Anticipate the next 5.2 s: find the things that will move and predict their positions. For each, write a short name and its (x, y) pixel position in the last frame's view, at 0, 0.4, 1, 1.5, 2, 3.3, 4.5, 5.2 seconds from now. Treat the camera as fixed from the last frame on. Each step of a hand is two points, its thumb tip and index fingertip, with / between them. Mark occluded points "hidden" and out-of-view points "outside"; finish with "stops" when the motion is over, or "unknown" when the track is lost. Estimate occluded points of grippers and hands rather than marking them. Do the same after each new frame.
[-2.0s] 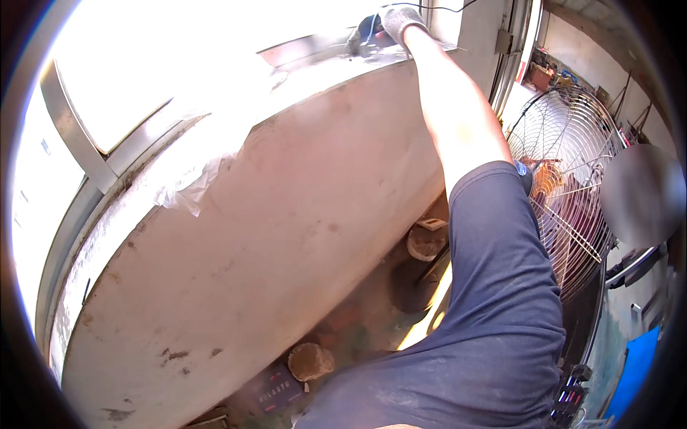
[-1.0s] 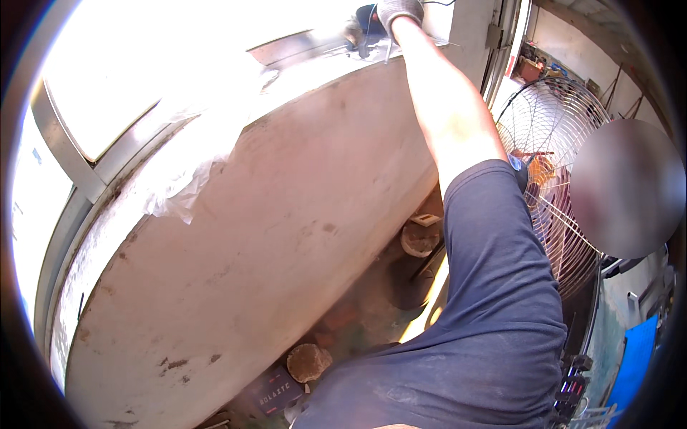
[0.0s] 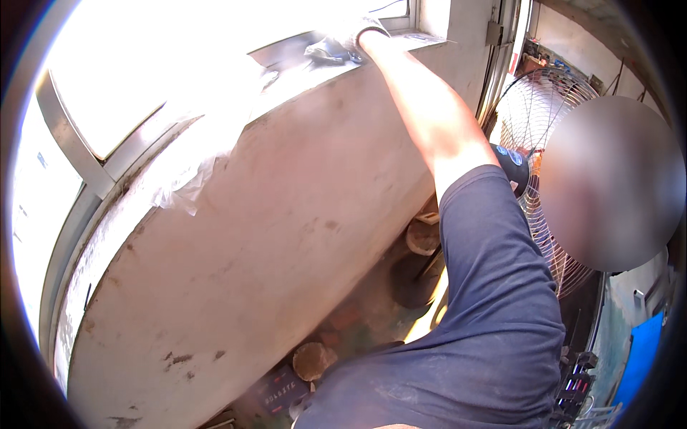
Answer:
blue and grey work glove: (343, 51) (339, 51) (389, 64) (377, 114) (299, 351) hidden hidden hidden
metal hex key: (414, 67) (425, 59) (446, 44) (401, 138) (331, 344) hidden hidden hidden
left hand: (305, 393)/(305, 394) (306, 397)/(306, 397) (301, 393)/(301, 394) (299, 390)/(300, 391) (302, 416)/(303, 414) unknown
right hand: (331, 36)/(339, 30) (344, 32)/(348, 30) (360, 42)/(373, 44) (366, 80)/(373, 90) (277, 345)/(285, 337) unknown

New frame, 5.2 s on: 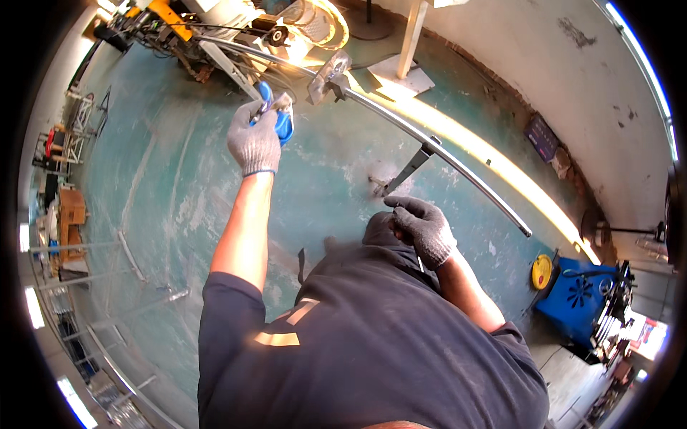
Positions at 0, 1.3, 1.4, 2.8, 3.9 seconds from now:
blue and grey work glove: (277, 113) (303, 99) (303, 101) stops
metal hex key: (420, 262) hidden hidden hidden (386, 136)
left hand: (271, 111)/(263, 109) (307, 110)/(301, 98) (307, 112)/(300, 99) (310, 114)/(295, 111) (313, 109)/(300, 108)
right hand: (396, 211)/(386, 206) (413, 88)/(408, 90) (411, 89)/(405, 90) (363, 87)/(363, 97) (351, 102)/(353, 107)

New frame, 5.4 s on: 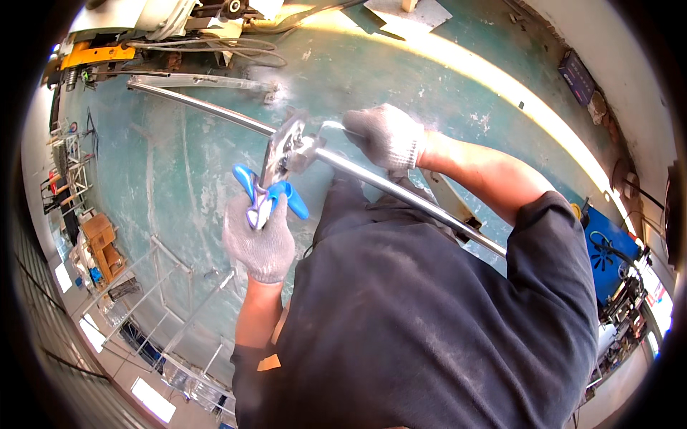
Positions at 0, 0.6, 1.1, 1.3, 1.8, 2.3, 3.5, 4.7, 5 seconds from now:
blue and grey work glove: (267, 196) (237, 178) (239, 180) (242, 170) (223, 199) (220, 180) (234, 182) stops
metal hex key: (337, 127) (310, 116) (307, 119) (307, 111) (315, 107) (325, 101) (315, 109) (301, 94) (294, 108)
metal stop plate with collar: (287, 148) (247, 135) (248, 135) (249, 129) (241, 141) (241, 141) (252, 135) stops
left hand: (280, 196)/(262, 201) (250, 178)/(235, 185) (249, 177)/(234, 181) (251, 174)/(236, 178) (233, 202)/(223, 194) (235, 193)/(217, 173) (251, 185)/(236, 180) (255, 185)/(239, 186) (254, 186)/(238, 186)
right hand: (357, 140)/(357, 136) (329, 127)/(327, 125) (324, 130)/(327, 128) (322, 128)/(328, 125) (323, 123)/(337, 125) (340, 118)/(345, 112) (336, 117)/(330, 112) (316, 105)/(306, 92) (303, 108)/(298, 101)

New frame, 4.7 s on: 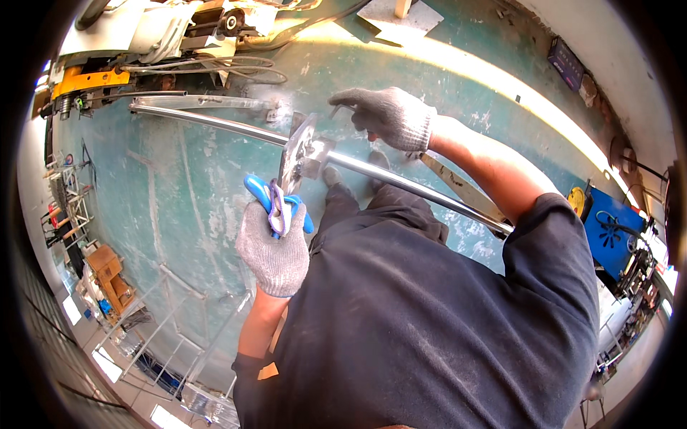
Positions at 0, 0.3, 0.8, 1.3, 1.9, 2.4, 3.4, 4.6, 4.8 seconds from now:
blue and grey work glove: (277, 205) (278, 205) (277, 204) (278, 194) (280, 202) (278, 203) (176, 208) (119, 166) (93, 167)
metal hex key: (337, 109) (331, 123) (327, 134) (329, 137) (330, 130) (341, 125) hidden (101, 53) (66, 84)
metal stop plate with collar: (299, 153) (300, 155) (300, 154) (301, 152) (298, 156) (304, 151) (406, 114) hidden hidden
left hand: (300, 206)/(283, 209) (299, 208)/(282, 209) (300, 207)/(283, 207) (296, 201)/(282, 204) (296, 204)/(281, 203) (303, 201)/(288, 201) (183, 201)/(181, 190) (126, 166)/(124, 155) (99, 170)/(96, 157)
right hand: (354, 120)/(341, 107) (342, 124)/(334, 117) (337, 133)/(330, 126) (337, 136)/(328, 130) (338, 128)/(335, 124) (355, 129)/(355, 131) (405, 109)/(409, 103) (101, 66)/(106, 50) (67, 90)/(68, 80)

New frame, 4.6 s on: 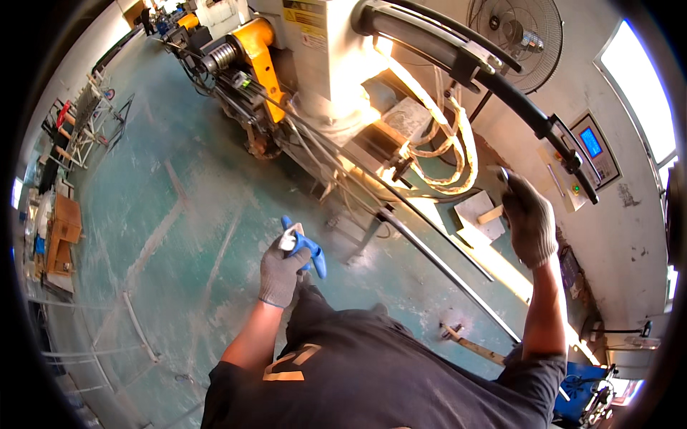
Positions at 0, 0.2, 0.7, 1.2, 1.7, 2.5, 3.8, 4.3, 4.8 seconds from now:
blue and grey work glove: (299, 243) (243, 194) (195, 91) (221, 37) hidden hidden outside stops
metal hex key: (502, 175) (407, 90) hidden hidden hidden hidden hidden hidden hidden
green and black tape measure: (243, 80) (243, 80) (243, 80) (244, 81) (245, 81) (233, 90) (200, 105) (201, 95) (205, 88)
left hand: (308, 251)/(302, 231) (248, 208)/(245, 182) (195, 104)/(201, 86) (220, 41)/(230, 19) (241, 96)/(247, 75) (226, 104)/(234, 85) (208, 118)/(208, 119) (214, 103)/(212, 105) (218, 96)/(215, 98)
right hand: (507, 196)/(502, 177) (413, 105)/(408, 89) outside (238, 31)/(232, 9) outside (224, 97)/(247, 85) (389, 261)/(390, 253) (406, 275)/(395, 264) (370, 210)/(364, 206)

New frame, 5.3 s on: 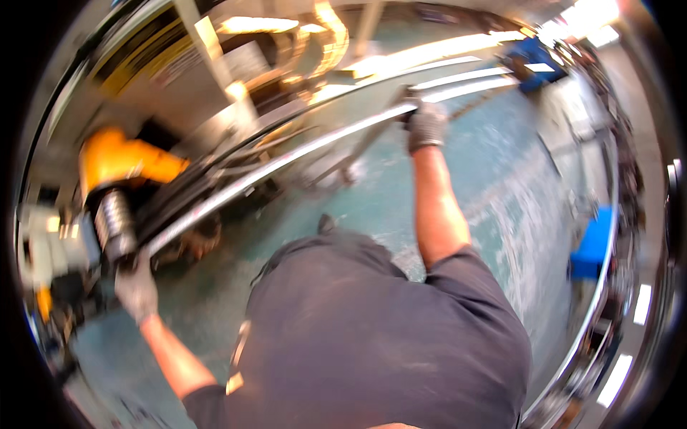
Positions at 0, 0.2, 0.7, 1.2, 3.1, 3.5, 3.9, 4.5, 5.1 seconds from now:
left hand: (140, 248)/(133, 246) (148, 248)/(142, 250) (154, 245)/(147, 252) (155, 244)/(148, 247) (196, 189)/(184, 192) (182, 186)/(174, 187) (185, 185)/(179, 186) (188, 175)/(183, 174) (190, 176)/(180, 176)
right hand: (414, 108)/(410, 103) (426, 98)/(415, 100) (429, 90)/(420, 94) (428, 90)/(421, 93) (152, 46)/(163, 40) outside outside outside outside

